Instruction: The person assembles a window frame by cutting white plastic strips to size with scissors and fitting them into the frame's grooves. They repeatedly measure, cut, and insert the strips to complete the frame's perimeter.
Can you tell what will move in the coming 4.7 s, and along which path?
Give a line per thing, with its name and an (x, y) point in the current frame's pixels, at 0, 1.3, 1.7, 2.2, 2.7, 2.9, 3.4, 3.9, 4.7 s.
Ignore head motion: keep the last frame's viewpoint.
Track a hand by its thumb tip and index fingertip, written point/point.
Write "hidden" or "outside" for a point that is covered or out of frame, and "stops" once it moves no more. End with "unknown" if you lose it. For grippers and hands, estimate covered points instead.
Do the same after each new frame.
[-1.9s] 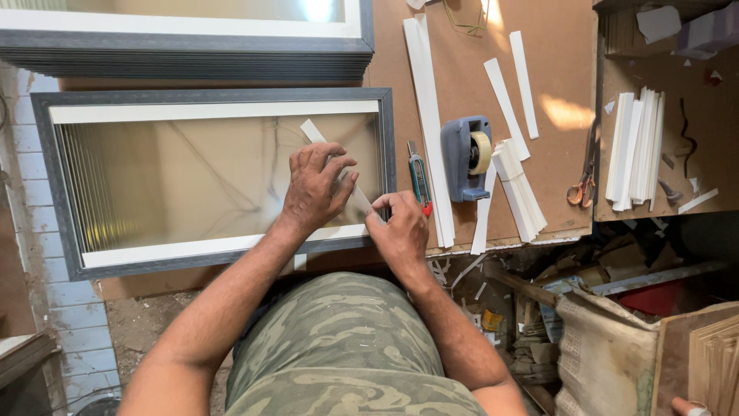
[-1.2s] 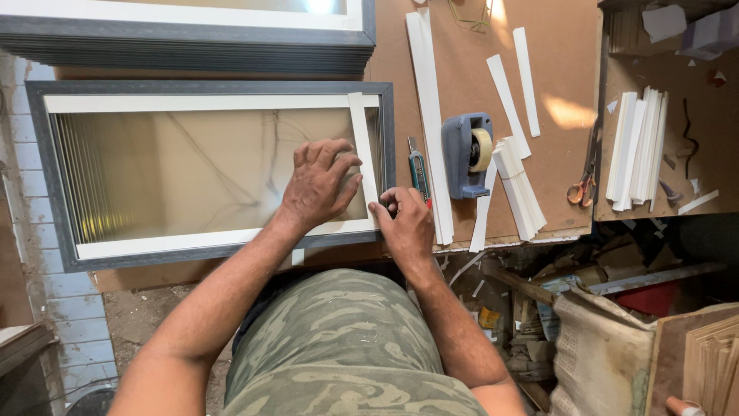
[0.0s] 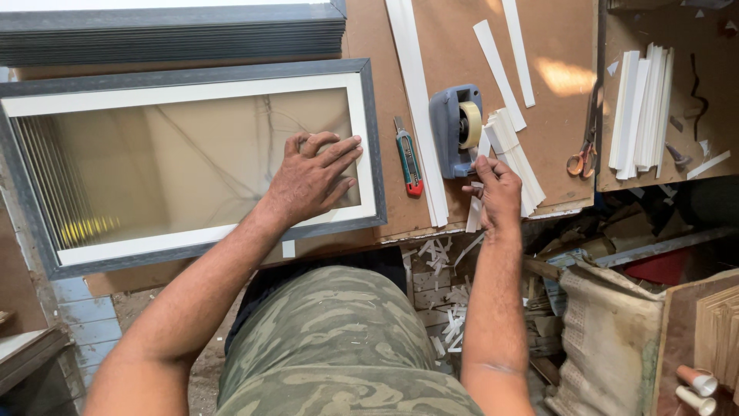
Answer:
left hand: (354, 180)/(361, 148) (347, 212)/(361, 147) (345, 216)/(360, 150) (347, 215)/(361, 150) (343, 212)/(358, 150) (345, 203)/(352, 150) (368, 182)/(353, 152) (372, 161)/(352, 148) (386, 136)/(383, 128)
right hand: (478, 148)/(471, 153) (421, 206)/(418, 200) (372, 212)/(387, 196) (367, 210)/(386, 201) (386, 224)/(415, 216) (470, 159)/(484, 162) (476, 166)/(468, 169) (472, 174)/(474, 171) (389, 168)/(407, 94)

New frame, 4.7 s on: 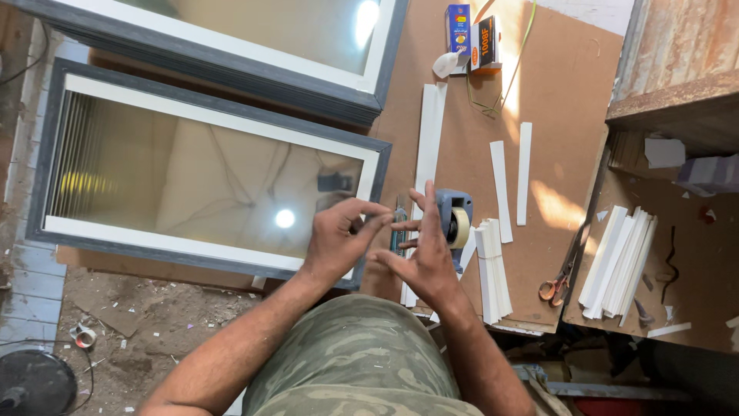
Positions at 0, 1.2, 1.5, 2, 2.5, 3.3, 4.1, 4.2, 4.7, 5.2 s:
short white strip: (524, 173) (524, 173) (524, 173) (524, 173) (524, 173) (524, 173) (524, 173) (524, 173) (537, 172) (408, 184)
left hand: (385, 221)/(384, 213) (366, 190)/(352, 158) (365, 189)/(352, 157) (366, 179)/(351, 144) (361, 175)/(368, 139) (372, 185)/(383, 130) (373, 183)/(383, 124) (376, 182)/(385, 119) (322, 239)/(304, 188) (352, 270)/(355, 230)
right hand: (377, 250)/(414, 194) (381, 151)/(383, 152) (371, 151)/(373, 152) (363, 150)/(380, 129) (456, 220)/(482, 215) (467, 263)/(456, 264) (516, 248)/(523, 247) (537, 224)/(559, 220) (538, 210)/(565, 201) (377, 280)/(399, 243)

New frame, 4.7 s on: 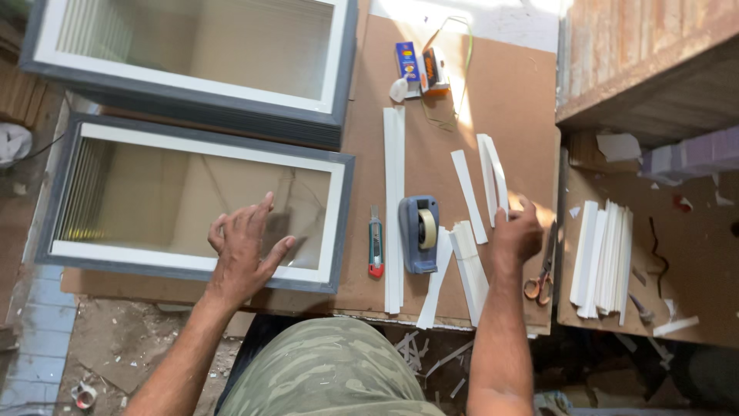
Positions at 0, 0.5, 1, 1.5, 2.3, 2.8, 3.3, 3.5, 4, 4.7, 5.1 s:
short white strip: (498, 176) (372, 189) (167, 223) (122, 194) (102, 191) (108, 192) (108, 190) (103, 188) (87, 185) stops
left hand: (295, 241)/(274, 194) (313, 254)/(316, 222) (99, 236)/(110, 210) (32, 229)/(41, 205) (67, 236)/(79, 207) (74, 247)/(88, 210) (79, 245)/(91, 209) (77, 244)/(89, 208) (48, 236)/(47, 181) (68, 203)/(67, 208) (54, 225)/(52, 232)
right hand: (499, 206)/(522, 195) (343, 270)/(363, 236) (119, 234)/(166, 195) (83, 198)/(111, 172) (126, 232)/(141, 231) (82, 260)/(121, 246) (86, 250)/(107, 252) (61, 248)/(87, 241) (105, 282)/(137, 292) (440, 258)/(444, 259) (444, 264)/(437, 266)

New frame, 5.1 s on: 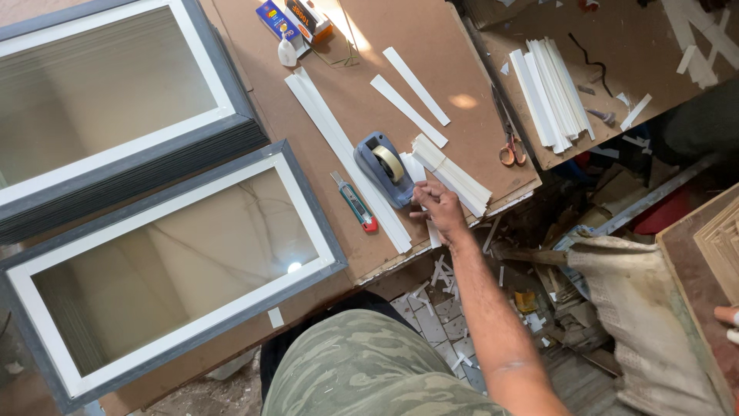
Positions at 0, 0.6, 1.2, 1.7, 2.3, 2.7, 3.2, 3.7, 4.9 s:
left hand: (43, 377)/(47, 385) (25, 396)/(31, 400) (138, 323)/(128, 313) outside/(3, 306) (69, 304)/(24, 291) (95, 299)/(31, 280) (96, 300)/(36, 279) (90, 298)/(30, 278) (39, 358)/outside
right hand: (411, 185)/(407, 192) (409, 197)/(413, 193) (159, 332)/(151, 308) (3, 315)/(14, 287) outside (8, 269)/(4, 263) (4, 276)/outside outside/(4, 271) (327, 259)/(331, 239)

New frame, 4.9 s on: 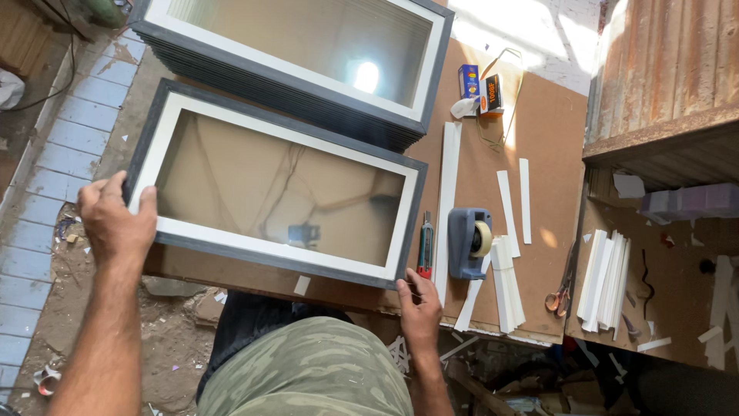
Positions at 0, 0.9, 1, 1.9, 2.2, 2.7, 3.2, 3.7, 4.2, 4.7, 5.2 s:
grey frame with glass pane: (277, 185) (273, 102) (283, 50) (303, 14) (327, 43) stops
long white strip: hidden hidden (437, 257) (437, 257) (437, 257) (468, 221) (487, 233) (324, 250) (272, 258) (265, 254) (252, 257)
left hand: (158, 181)/(123, 162) (75, 114)/(61, 76) (93, 50)/(80, 8) (167, 56)/(154, 34) (200, 142)/(190, 128) unknown
right hand: (400, 279)/(410, 266) (436, 225)/(443, 204) (437, 176)/(445, 155) (414, 129)/(434, 115) (422, 248)/(439, 238) (446, 309)/(458, 308) (466, 312)/(474, 309) (427, 267)/(429, 258) (386, 275)/(409, 271) (400, 275)/(420, 275) (445, 305)/(455, 307)

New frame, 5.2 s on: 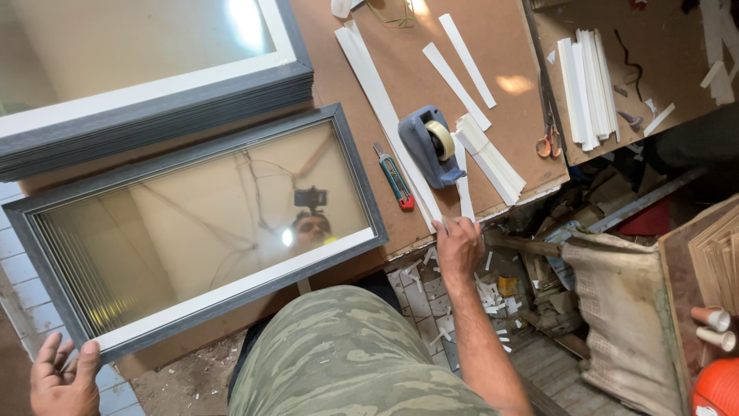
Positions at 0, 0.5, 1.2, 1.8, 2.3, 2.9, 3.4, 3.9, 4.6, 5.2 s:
long white strip: (387, 131) (244, 159) (184, 170) stops
short white strip: (463, 185) (463, 185) (463, 185) (463, 185) (465, 176) (473, 183) (401, 211) (351, 188) (349, 176) (328, 180)
left hand: (91, 329)/(51, 324) (265, 288)/(255, 257) (27, 202)/outside (13, 203)/outside unknown
right hand: (434, 221)/(444, 217) (321, 256)/(306, 248) (319, 115)/(346, 112) (324, 102)/(349, 105) (470, 193)/(483, 191) (486, 212)/(493, 211) (435, 245)/(422, 229) (363, 213)/(361, 203) (354, 189)/(361, 179) (338, 204)/(346, 189)

